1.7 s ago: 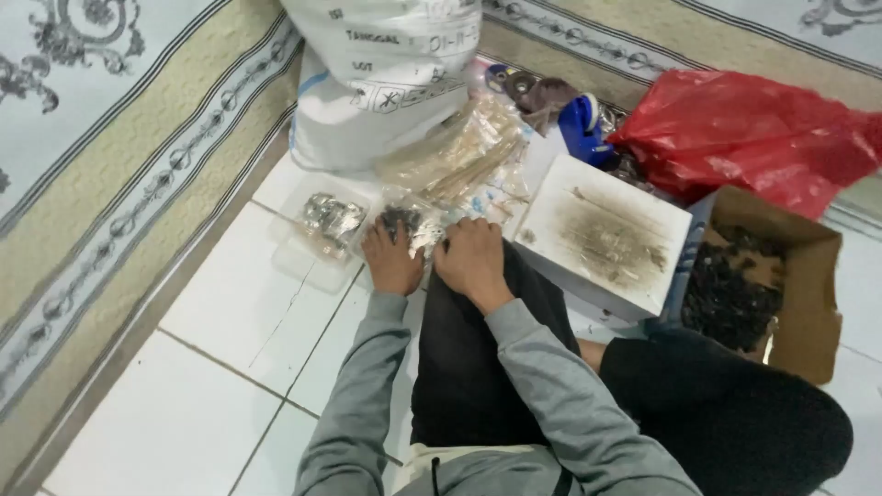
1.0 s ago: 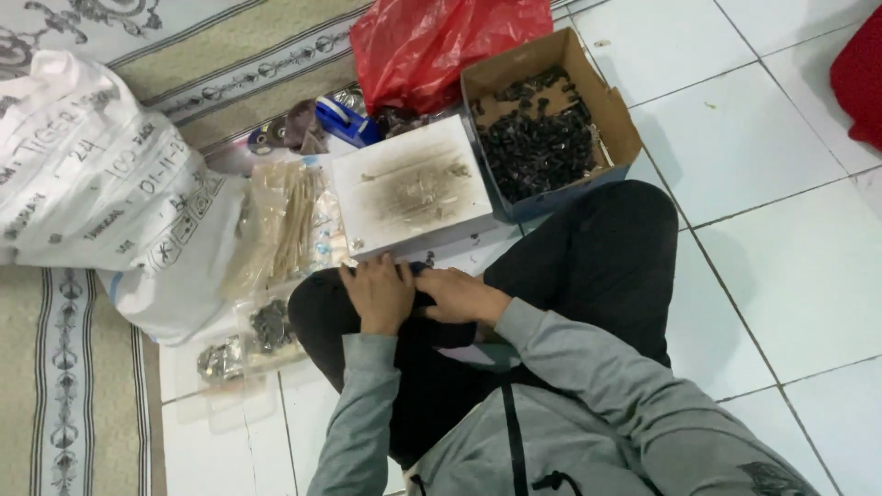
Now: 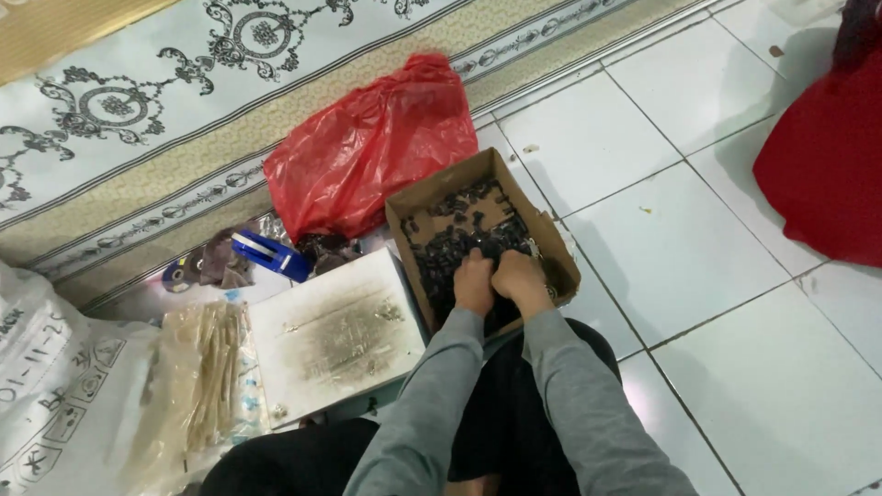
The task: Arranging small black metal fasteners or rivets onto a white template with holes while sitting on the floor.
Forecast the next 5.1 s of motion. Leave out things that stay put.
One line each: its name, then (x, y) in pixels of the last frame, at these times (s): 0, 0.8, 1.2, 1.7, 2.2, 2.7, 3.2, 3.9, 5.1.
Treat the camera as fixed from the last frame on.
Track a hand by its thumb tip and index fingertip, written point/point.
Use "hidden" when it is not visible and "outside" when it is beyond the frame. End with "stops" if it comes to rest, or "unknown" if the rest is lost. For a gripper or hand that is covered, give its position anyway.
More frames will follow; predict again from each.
small black fastener: hidden hidden hidden hidden hidden (365, 312) (363, 319) (364, 317) (391, 267)
left hand: (479, 278)/(484, 273) (494, 280)/(495, 272) (490, 282)/(495, 281) (438, 286)/(439, 279) (325, 325)/(328, 319) (334, 330)/(341, 321) (345, 329)/(349, 322) (345, 329)/(350, 318) (388, 304)/(369, 275)
right hand: (505, 270)/(508, 277) (497, 268)/(502, 270) (505, 273)/(508, 273) (492, 270)/(493, 271) (416, 283)/(419, 280) (357, 318)/(358, 317) (359, 325)/(357, 326) (356, 329)/(357, 323) (371, 276)/(381, 273)

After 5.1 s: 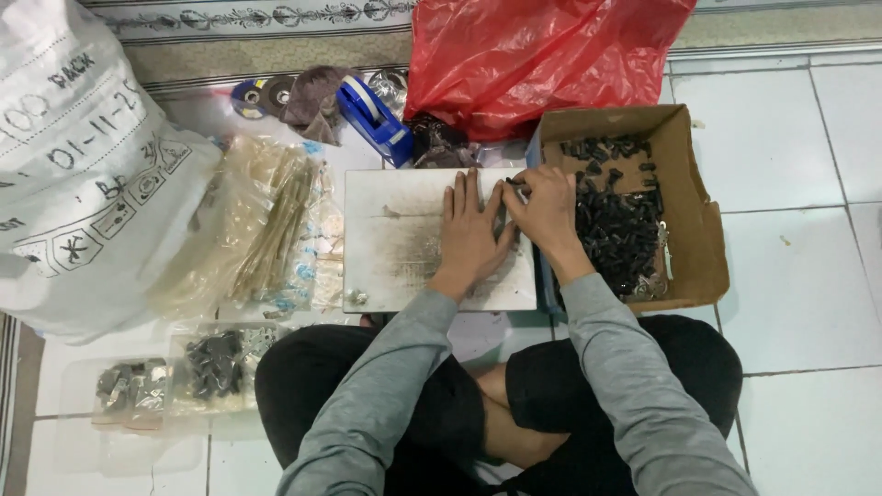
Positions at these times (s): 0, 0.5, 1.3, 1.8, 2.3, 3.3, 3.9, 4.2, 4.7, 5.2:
left hand: (516, 224)/(501, 183) (513, 227)/(505, 182) (526, 236)/(501, 192) (611, 278)/(610, 276) (576, 266)/(574, 266) (602, 269)/(603, 269) (493, 260)/(498, 252) (464, 237)/(464, 225) (467, 231)/(469, 222) (469, 231)/(473, 223)
right hand: (505, 184)/(515, 186) (513, 195)/(515, 184) (542, 212)/(548, 195) (646, 270)/(654, 254) (589, 250)/(585, 258) (625, 255)/(620, 264) (571, 246)/(566, 244) (475, 240)/(473, 240) (487, 224)/(485, 224) (486, 232)/(486, 233)

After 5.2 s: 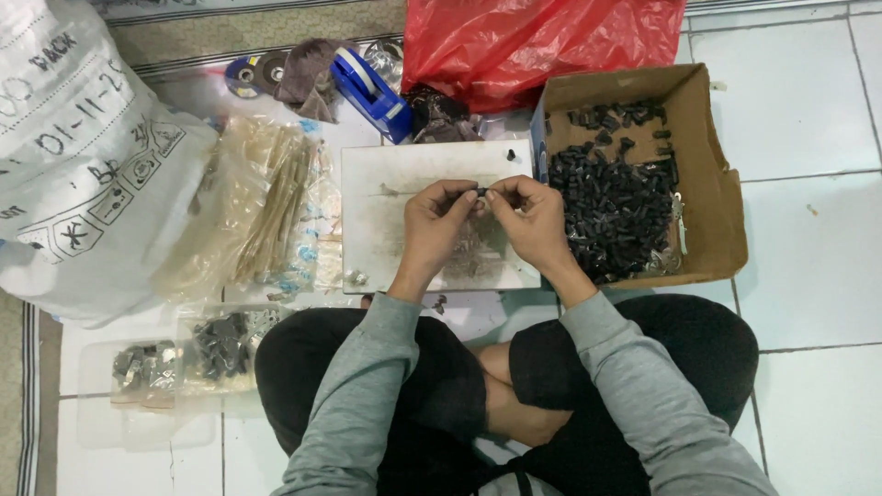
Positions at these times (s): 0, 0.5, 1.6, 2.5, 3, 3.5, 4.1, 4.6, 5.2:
small black fastener: (481, 192) (489, 197) (489, 192) (488, 159) (493, 156) (500, 151) stops
left hand: (472, 195)/(476, 186) (480, 198)/(485, 191) (479, 195)/(482, 185) (494, 167)/(493, 155) (498, 164)/(496, 153) (497, 168)/(495, 148) (571, 241)/(560, 257) (628, 249)/(631, 229) (637, 237)/(642, 222)
right hand: (489, 195)/(489, 196) (496, 201)/(494, 200) (493, 193)/(490, 198) (553, 185)/(553, 181) (534, 187)/(535, 183) (499, 206)/(503, 198) (618, 210)/(632, 234) (633, 218)/(635, 200) (654, 214)/(646, 226)

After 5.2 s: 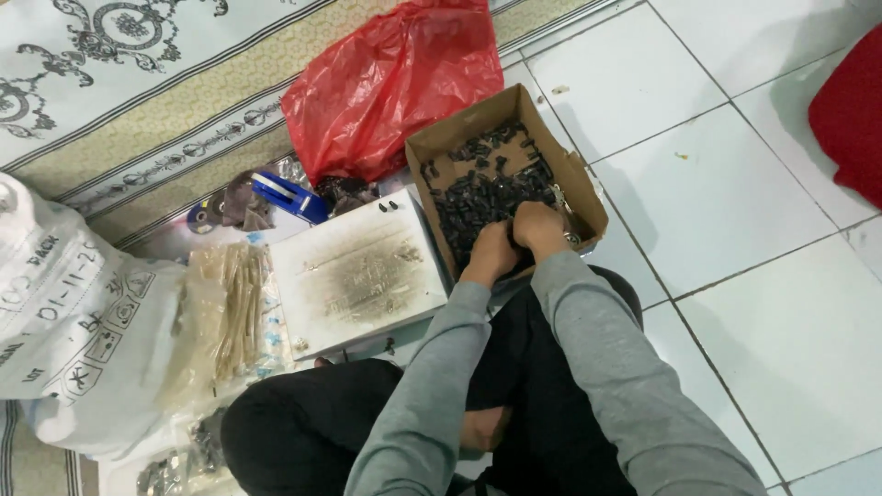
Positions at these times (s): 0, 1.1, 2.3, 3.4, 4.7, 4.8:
small black fastener: hidden hidden (397, 246) (384, 248) (370, 218) (370, 217)
left hand: (508, 246)/(513, 233) (485, 225)/(488, 219) (347, 259)/(353, 253) (364, 255)/(367, 248) (360, 247)/(358, 225) (360, 246)/(358, 224)
right hand: (528, 222)/(527, 234) (500, 221)/(504, 222) (393, 249)/(393, 250) (381, 248)/(382, 250) (357, 220)/(363, 220) (358, 221)/(364, 219)

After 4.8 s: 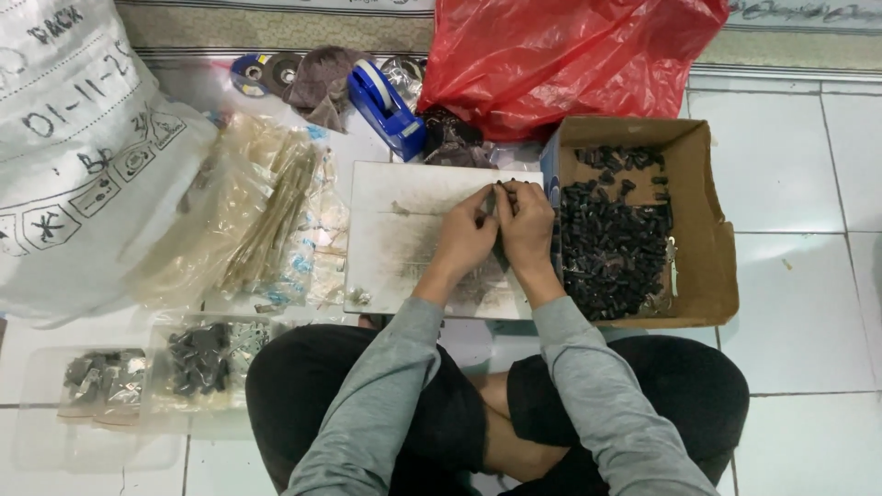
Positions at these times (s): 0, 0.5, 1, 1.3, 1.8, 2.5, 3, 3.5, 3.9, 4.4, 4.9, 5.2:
left hand: (490, 218)/(488, 188) (490, 216)/(490, 183) (489, 214)/(482, 185) (508, 258)/(501, 258) (590, 313)/(594, 306) (592, 264)/(599, 251) (610, 252)/(603, 249) (601, 265)/(594, 271) (613, 241)/(608, 240) (492, 241)/(494, 231) (495, 227)/(495, 215) (497, 231)/(498, 219)
right hand: (498, 187)/(503, 187) (502, 193)/(506, 188) (508, 204)/(506, 194) (514, 271)/(509, 248) (620, 290)/(622, 273) (617, 267)/(613, 258) (632, 254)/(621, 255) (612, 249)/(614, 254) (627, 245)/(620, 243) (538, 243)/(532, 242) (521, 220)/(514, 223) (518, 223)/(512, 226)

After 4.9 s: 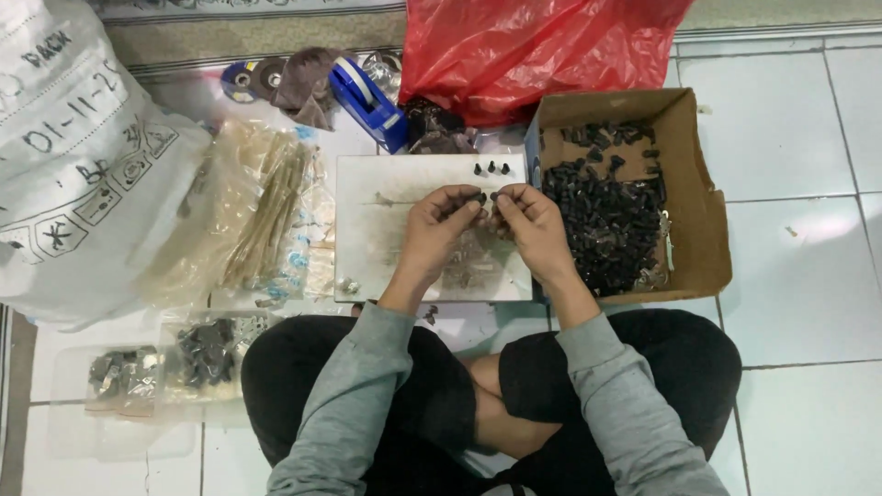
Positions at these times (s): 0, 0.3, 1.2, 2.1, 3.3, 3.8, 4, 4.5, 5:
small black fastener: (481, 198) (485, 202) (488, 210) (464, 179) (467, 164) stops
left hand: (475, 205)/(476, 193) (478, 209)/(478, 197) (484, 214)/(487, 203) (464, 189)/(465, 174) (462, 180)/(455, 195) (515, 228)/(518, 209) (589, 244)/(599, 234) (595, 210)/(603, 206) (601, 209)/(601, 206)
right hand: (501, 197)/(495, 200) (499, 200)/(493, 203) (497, 212)/(490, 213) (480, 207)/(480, 191) (474, 223)/(478, 231) (517, 272)/(517, 226) (615, 257)/(612, 234) (610, 219)/(609, 200) (608, 207)/(607, 205)

